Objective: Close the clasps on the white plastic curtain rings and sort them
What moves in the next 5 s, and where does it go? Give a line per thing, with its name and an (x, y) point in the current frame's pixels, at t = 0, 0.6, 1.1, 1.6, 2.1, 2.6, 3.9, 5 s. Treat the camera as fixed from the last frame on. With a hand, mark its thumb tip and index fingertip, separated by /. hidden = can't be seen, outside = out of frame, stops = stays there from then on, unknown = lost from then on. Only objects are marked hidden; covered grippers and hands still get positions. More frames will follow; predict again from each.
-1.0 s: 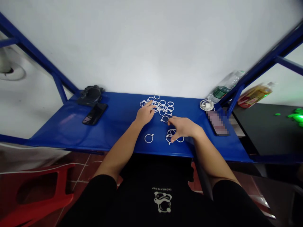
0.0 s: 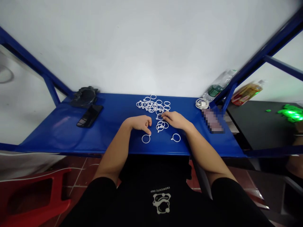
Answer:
white plastic curtain ring: (146, 139) (152, 132) (152, 125) (148, 105) (146, 105) (145, 106) (148, 108) hidden
white plastic curtain ring: (176, 137) (176, 138) (175, 113) (175, 104) (172, 105) (171, 105) (173, 107) hidden
left hand: (150, 136)/(149, 127) (155, 129)/(153, 125) (152, 123)/(155, 122) (149, 104)/(148, 103) (145, 103)/(144, 101) (143, 104)/(144, 102) (151, 108)/(151, 105) (159, 122)/(160, 122)
right hand: (164, 117)/(161, 118) (176, 136)/(174, 129) (174, 111)/(176, 108) (177, 102)/(177, 98) (173, 107)/(173, 100) (174, 106)/(171, 100) (176, 108)/(173, 103) (164, 117)/(162, 117)

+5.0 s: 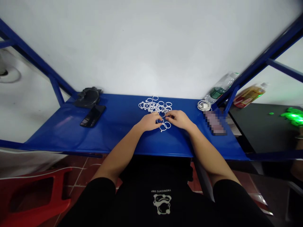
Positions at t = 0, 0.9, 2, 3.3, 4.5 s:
white plastic curtain ring: (163, 127) (163, 127) (163, 127) (163, 127) (163, 117)
white plastic curtain ring: (167, 125) (167, 112) (168, 111) (168, 112) hidden
white plastic curtain ring: (160, 121) (153, 106) (151, 109) hidden hidden
left hand: (161, 123)/(162, 123) (153, 106)/(156, 103) (148, 109)/(153, 112) (158, 113)/(159, 111) (161, 119)/(161, 121)
right hand: (166, 118)/(164, 118) (168, 112)/(163, 111) (172, 112)/(166, 110) (174, 113)/(167, 113) (165, 116)/(162, 113)

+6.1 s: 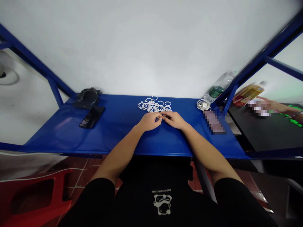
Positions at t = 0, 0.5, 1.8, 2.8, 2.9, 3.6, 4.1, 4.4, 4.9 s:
left hand: (159, 120)/(162, 119) (157, 119)/(160, 120) (157, 115)/(151, 102) (157, 114)/(152, 104) (157, 114)/(151, 104) (154, 114)/(154, 106) (151, 113)/(153, 104) (157, 111)/(159, 108) (161, 113)/(161, 114)
right hand: (163, 118)/(158, 113) (163, 118)/(158, 116) (167, 110)/(167, 107) (162, 117)/(162, 107) (162, 116)/(162, 107) (162, 118)/(162, 108) (163, 115)/(163, 106) (161, 118)/(160, 107) (163, 114)/(160, 113)

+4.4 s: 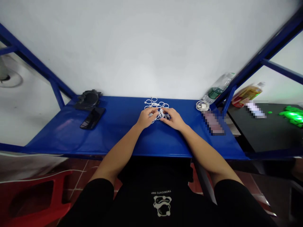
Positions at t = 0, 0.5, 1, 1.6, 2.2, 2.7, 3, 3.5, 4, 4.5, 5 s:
white plastic curtain ring: (160, 113) (161, 115) (161, 117) (161, 117) (133, 107) (131, 111) stops
left hand: (157, 112)/(159, 109) (161, 114)/(161, 115) (160, 115)/(160, 117) (161, 116)/(161, 116) (136, 105)/(137, 105) (147, 108)/(146, 107) (153, 119)/(151, 111) (158, 119)/(157, 109) (160, 123)/(161, 109) (160, 120)/(161, 113) (159, 118)/(162, 115)
right hand: (160, 119)/(160, 108) (163, 115)/(159, 114) (162, 116)/(161, 117) (163, 115)/(160, 116) (165, 113)/(163, 114) (164, 114)/(163, 114) (165, 113)/(163, 115) (163, 115)/(162, 114) (162, 117)/(160, 114) (162, 119)/(161, 118) (162, 118)/(161, 118)

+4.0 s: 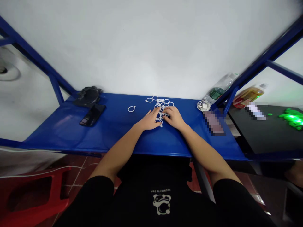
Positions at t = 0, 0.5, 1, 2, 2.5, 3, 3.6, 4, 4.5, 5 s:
white plastic curtain ring: hidden (161, 114) (162, 115) (162, 116) (158, 111) (135, 109) (130, 112) stops
white plastic curtain ring: hidden hidden hidden hidden hidden (159, 123) (163, 112) (162, 114) (163, 114) (146, 107)
left hand: (160, 122)/(162, 107) (161, 119)/(162, 111) (159, 117)/(162, 114) (162, 114)/(162, 116) (157, 109)/(158, 111) (133, 104)/(133, 104) (161, 113)/(161, 112) (161, 113)/(161, 114) (162, 113)/(162, 114) (148, 105)/(148, 106)
right hand: (163, 116)/(161, 112) (163, 118)/(161, 117) (163, 117)/(161, 117) (164, 115)/(161, 116) (164, 113)/(162, 113) (163, 124)/(158, 127) (164, 114)/(163, 115) (163, 113)/(163, 113) (164, 113)/(165, 115) (160, 117)/(159, 117)

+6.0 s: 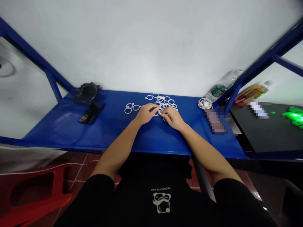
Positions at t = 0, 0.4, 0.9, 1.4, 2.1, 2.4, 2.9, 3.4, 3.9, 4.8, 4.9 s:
white plastic curtain ring: (162, 112) (162, 112) (162, 113) (162, 114) (141, 107) (141, 108) (141, 111) stops
white plastic curtain ring: hidden hidden hidden hidden hidden hidden (163, 113) (163, 113) (163, 114) (139, 104) hidden
left hand: (158, 108)/(160, 108) (162, 112)/(163, 111) (162, 113)/(163, 113) (162, 114)/(162, 116) (141, 106)/(140, 106) (148, 105)/(148, 104) (159, 112)/(159, 112) (162, 113)/(162, 114) (163, 114)/(162, 115) (142, 102)/(140, 103) (143, 102)/(142, 103)
right hand: (162, 114)/(162, 116) (163, 112)/(162, 110) (164, 113)/(162, 113) (162, 113)/(163, 115) (163, 116)/(161, 113) (163, 119)/(162, 116) (165, 118)/(164, 119) (164, 112)/(162, 112) (164, 113)/(162, 115) (173, 108)/(170, 107) (176, 108)/(172, 107)

